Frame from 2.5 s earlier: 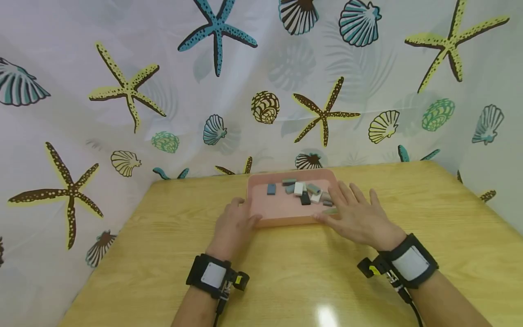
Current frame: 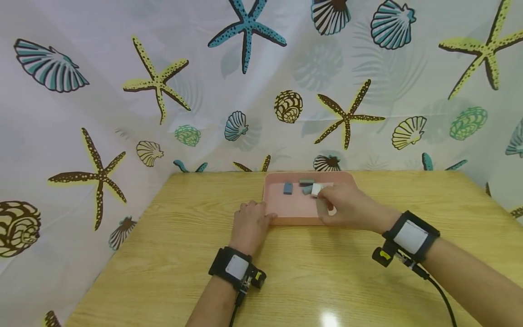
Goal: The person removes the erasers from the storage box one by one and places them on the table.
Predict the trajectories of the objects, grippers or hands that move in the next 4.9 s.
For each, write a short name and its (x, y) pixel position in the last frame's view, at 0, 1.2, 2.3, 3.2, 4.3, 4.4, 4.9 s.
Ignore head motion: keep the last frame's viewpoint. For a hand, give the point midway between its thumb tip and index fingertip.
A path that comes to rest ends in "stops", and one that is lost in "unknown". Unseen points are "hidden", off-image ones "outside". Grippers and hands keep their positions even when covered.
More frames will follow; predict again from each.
beige-gray eraser: (329, 206) (288, 266) stops
right hand: (320, 207) (290, 267) (301, 228) (338, 208) (340, 208) (338, 206) (328, 204)

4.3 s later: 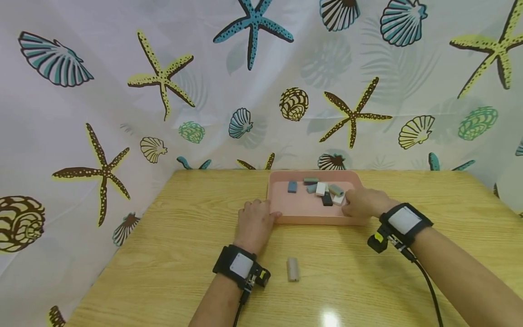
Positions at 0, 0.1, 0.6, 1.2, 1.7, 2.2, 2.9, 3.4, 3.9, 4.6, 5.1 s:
narrow blue eraser: hidden hidden hidden (323, 224) (311, 248) (309, 264) (315, 265) stops
right hand: (345, 208) (343, 205) (333, 204) (322, 221) (310, 243) (311, 258) (316, 256) (328, 202) (335, 198) (346, 203) (346, 203)

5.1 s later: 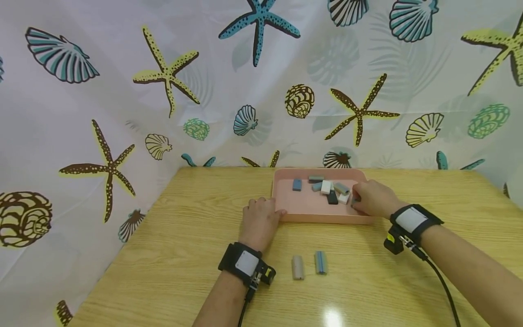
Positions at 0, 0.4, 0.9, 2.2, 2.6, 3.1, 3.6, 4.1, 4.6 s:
flat gray eraser: (356, 197) (354, 196) (349, 199) (339, 261) (341, 267) stops
right hand: (352, 202) (351, 200) (345, 204) (337, 261) (340, 266) (335, 247) (337, 203) (340, 191) (336, 188)

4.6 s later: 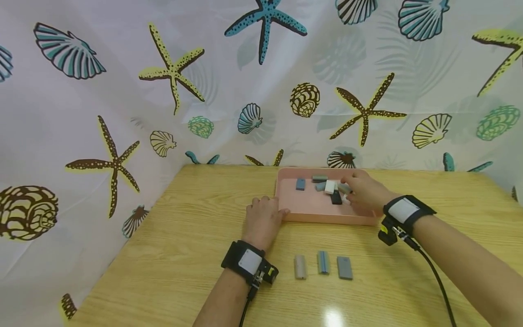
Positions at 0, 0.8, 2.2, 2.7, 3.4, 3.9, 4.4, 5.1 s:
gray-green and blue eraser: (344, 188) (342, 188) (349, 193) (356, 215) (360, 251) (364, 265) stops
right hand: (340, 188) (339, 192) (345, 194) (351, 215) (355, 250) (358, 262) (357, 248) (350, 202)

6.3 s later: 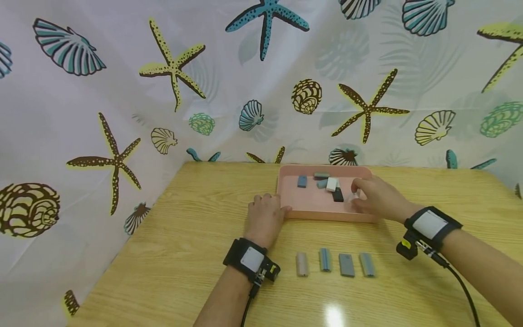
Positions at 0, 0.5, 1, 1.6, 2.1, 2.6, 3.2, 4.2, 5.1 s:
long white eraser: (355, 195) (358, 206) (370, 227) (386, 261) stops
right hand: (349, 197) (354, 207) (366, 227) (377, 257) (376, 256) (357, 213) (341, 187) (325, 182) (332, 188)

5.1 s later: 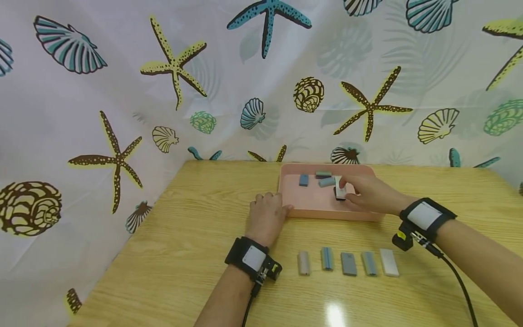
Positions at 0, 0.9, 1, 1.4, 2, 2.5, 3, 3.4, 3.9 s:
short white eraser: (340, 188) (375, 219) (381, 225) (404, 250) (406, 259) stops
right hand: (334, 186) (376, 221) (380, 226) (398, 248) (399, 258) (376, 223) (353, 198) (342, 195) (336, 192)

